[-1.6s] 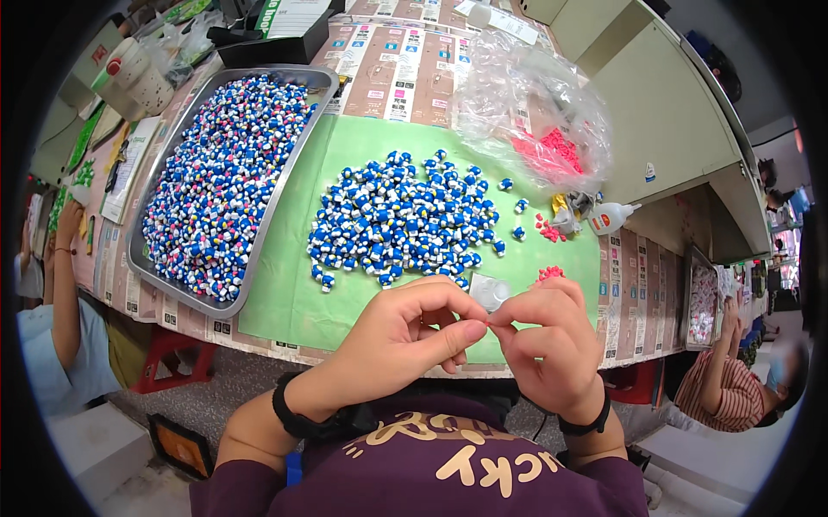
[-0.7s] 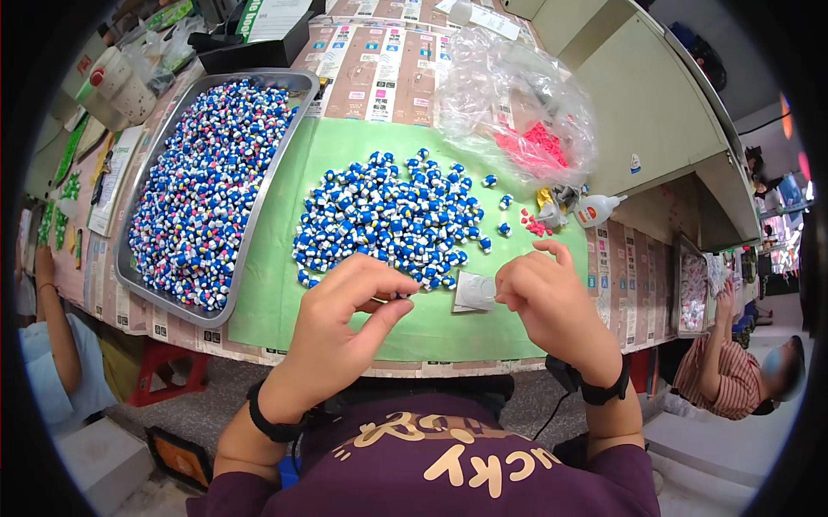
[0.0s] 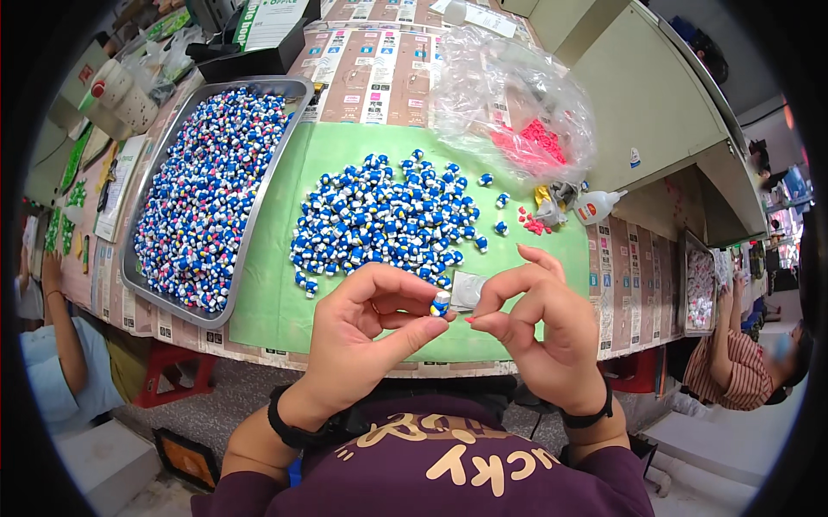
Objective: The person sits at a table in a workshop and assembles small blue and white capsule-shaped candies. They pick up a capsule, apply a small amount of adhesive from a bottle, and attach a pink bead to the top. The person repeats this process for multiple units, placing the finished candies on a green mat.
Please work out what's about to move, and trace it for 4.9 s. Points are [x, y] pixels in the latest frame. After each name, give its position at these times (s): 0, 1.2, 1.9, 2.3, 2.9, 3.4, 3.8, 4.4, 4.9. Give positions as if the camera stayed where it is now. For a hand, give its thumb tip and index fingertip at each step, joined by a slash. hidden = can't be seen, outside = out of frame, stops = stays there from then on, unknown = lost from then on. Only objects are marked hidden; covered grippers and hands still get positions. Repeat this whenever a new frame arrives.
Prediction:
blue and white capsule: [310, 288] [310, 288] hidden hidden hidden [396, 300] [439, 309] [442, 325] hidden
small pink bead: hidden hidden hidden [465, 344] [497, 291] [494, 297] [477, 311] [440, 333] hidden
left hand: [434, 326]/[428, 291] [173, 249]/[160, 237] [346, 309]/[356, 290] [452, 349]/[458, 341] [401, 317]/[416, 296] [397, 313]/[403, 287] [433, 326]/[432, 299] [431, 339]/[429, 329] [185, 252]/[176, 245]
right hand: [476, 321]/[511, 332] [535, 280]/[538, 276] [520, 314]/[528, 310] [481, 348]/[495, 360] [516, 296]/[520, 295] [521, 299]/[519, 301] [493, 318]/[516, 328] [456, 325]/[493, 325] [541, 285]/[548, 283]

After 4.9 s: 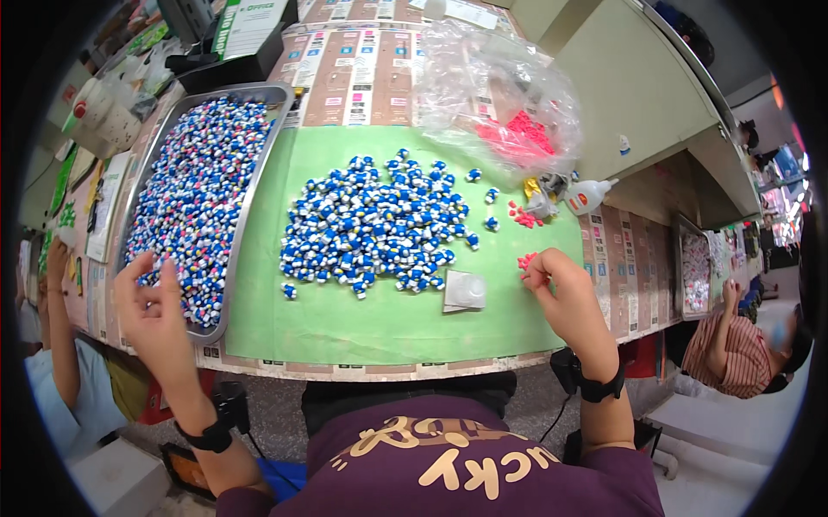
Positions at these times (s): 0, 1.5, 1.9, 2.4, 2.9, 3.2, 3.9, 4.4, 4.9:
blue and white capsule: [290, 291] [424, 343] [389, 326] [410, 306] [437, 314] [428, 337] hidden hidden hidden
small pink bead: hidden hidden hidden [487, 292] [441, 317] [423, 341] hidden hidden hidden
left hand: [176, 268]/[166, 261] [425, 348]/[432, 335] [383, 331]/[396, 311] [398, 321]/[407, 291] [427, 332]/[428, 301] [410, 338]/[414, 319] [334, 290]/[334, 271] [366, 309]/[366, 299] [447, 347]/[454, 339]
right hand: [535, 279]/[542, 276] [478, 338]/[484, 337] [510, 293]/[506, 297] [503, 299]/[517, 306] [446, 328]/[473, 341] [454, 319]/[502, 306] [530, 268]/[529, 268] [519, 296]/[523, 295] [468, 344]/[496, 356]

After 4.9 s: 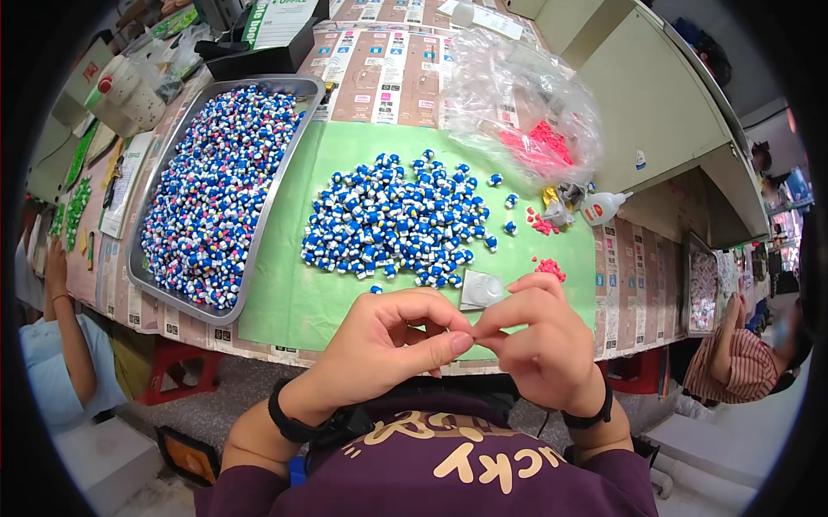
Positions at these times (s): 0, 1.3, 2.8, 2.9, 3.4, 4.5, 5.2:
blue and white capsule: [376, 291] [376, 291] [376, 291] [379, 293] [455, 318] hidden [427, 287]
small pink bead: hidden hidden hidden [533, 260] [487, 323] [504, 295] [501, 297]
left hand: [462, 342]/[469, 334] [420, 318]/[426, 290] [350, 290]/[351, 272] [377, 305]/[382, 287] [468, 328]/[482, 315] [424, 316]/[440, 293] [420, 307]/[422, 280]
right hand: [482, 340]/[510, 352] [523, 294]/[519, 300] [545, 273]/[546, 272] [545, 276]/[545, 276] [498, 326]/[521, 340] [530, 293]/[525, 293] [523, 298]/[524, 300]

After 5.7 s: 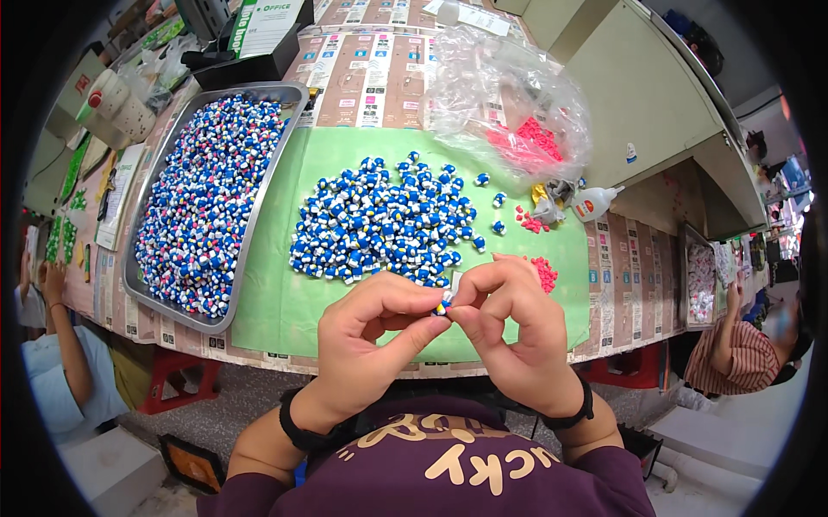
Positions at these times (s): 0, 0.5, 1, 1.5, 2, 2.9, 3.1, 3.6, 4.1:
blue and white capsule: [442, 305] [261, 281] hidden hidden hidden hidden hidden hidden hidden
blue and white capsule: hidden hidden hidden hidden [440, 324] [426, 298] [409, 295] [428, 300] [446, 309]
small pink bead: hidden hidden hidden hidden [473, 330] [498, 294] [492, 296] [475, 304] [453, 314]
left hand: [438, 328]/[435, 303] [264, 291]/[253, 285] [346, 280]/[347, 265] [421, 301]/[424, 283] [462, 339]/[469, 321] [422, 309]/[439, 278] [407, 308]/[420, 278] [424, 319]/[425, 289] [444, 329]/[441, 307]
right hand: [456, 315]/[484, 326] [548, 255]/[563, 255] [535, 256]/[535, 256] [532, 268]/[527, 267] [489, 331]/[487, 336] [523, 291]/[514, 290] [515, 288]/[499, 290] [517, 293]/[503, 292] [462, 310]/[488, 324]

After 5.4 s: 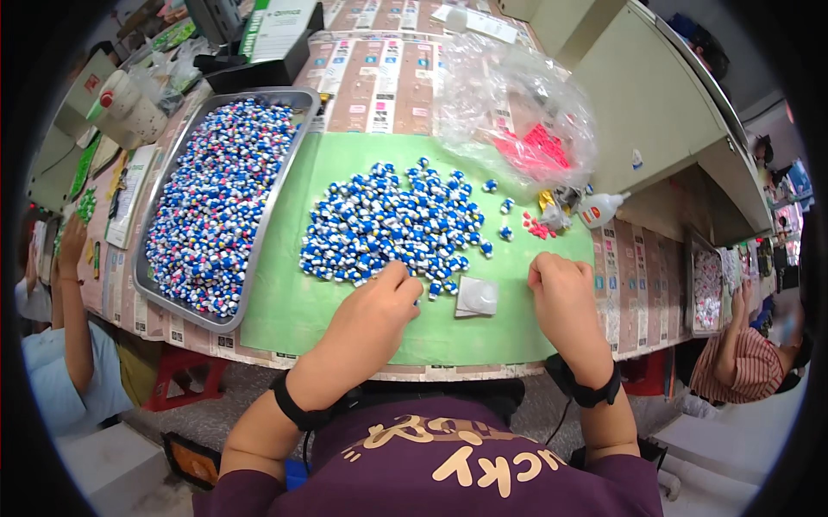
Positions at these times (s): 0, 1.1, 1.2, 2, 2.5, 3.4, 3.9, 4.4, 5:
blue and white capsule: hidden hidden hidden [414, 307] [443, 315] [412, 313] hidden hidden hidden
small pink bead: hidden hidden hidden [496, 299] [479, 319] hidden hidden hidden hidden
left hand: [413, 312]/[414, 297] [453, 320]/[460, 327] [455, 319]/[465, 318] [414, 323]/[418, 293] [436, 333]/[431, 303] [403, 322]/[392, 320] [233, 276]/[193, 235] [226, 211]/[211, 188] [259, 240]/[242, 195]
right hand: [538, 282]/[538, 281] [475, 355]/[479, 354] [485, 343]/[492, 342] [519, 298]/[513, 298] [492, 324]/[517, 329] [489, 319]/[533, 323] [606, 266]/[624, 278] [608, 263]/[624, 274] [596, 264]/[614, 273]

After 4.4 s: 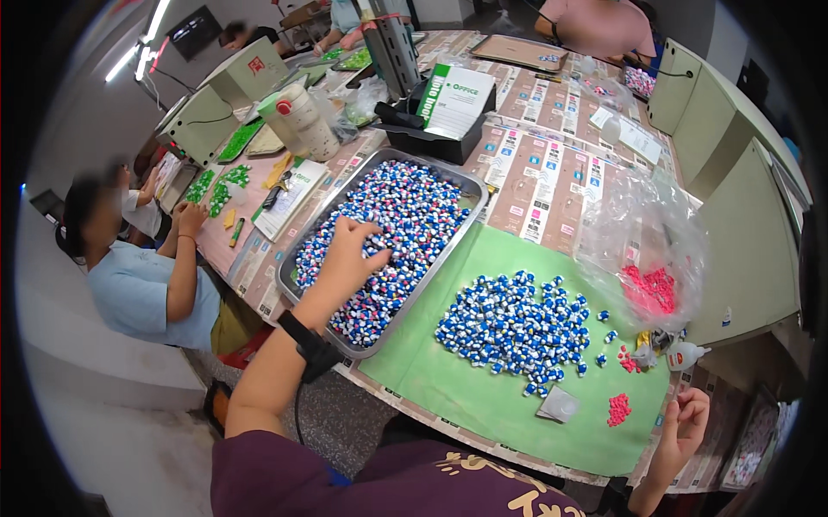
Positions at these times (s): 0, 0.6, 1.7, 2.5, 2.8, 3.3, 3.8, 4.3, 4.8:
left hand: [386, 256]/[378, 232] [407, 291]/[403, 247] [416, 240]/[421, 200] [474, 381]/[487, 322] [480, 380]/[489, 318] [443, 369]/[447, 324] [451, 366]/[450, 348] [453, 361]/[453, 348] [459, 368]/[466, 353]
right hand: [671, 406]/[680, 419] [661, 404]/[671, 416] [649, 416]/[662, 427] [644, 413]/[649, 409] [622, 382]/[629, 359] [573, 355]/[577, 319] [619, 388]/[624, 377] [616, 399]/[619, 396] [613, 407]/[614, 403]

